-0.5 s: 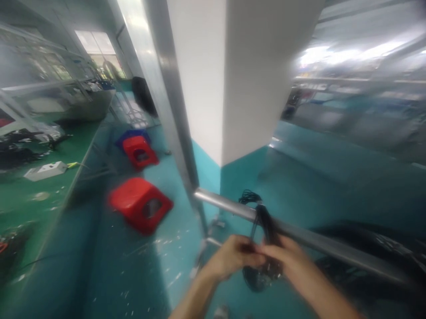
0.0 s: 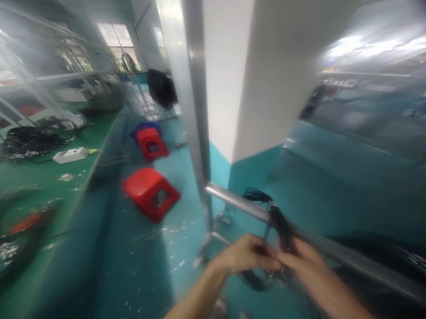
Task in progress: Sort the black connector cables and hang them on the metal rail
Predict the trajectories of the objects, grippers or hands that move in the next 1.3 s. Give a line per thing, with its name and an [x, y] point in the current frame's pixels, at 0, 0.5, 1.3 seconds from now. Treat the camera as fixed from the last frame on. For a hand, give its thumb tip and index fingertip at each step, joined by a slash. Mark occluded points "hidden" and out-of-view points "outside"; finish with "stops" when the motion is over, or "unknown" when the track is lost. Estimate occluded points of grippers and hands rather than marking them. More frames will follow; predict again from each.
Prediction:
left hand: [280, 269]/[278, 264] [268, 263]/[270, 256] [266, 251]/[265, 253]
right hand: [280, 249]/[275, 242] [280, 250]/[276, 250] unknown

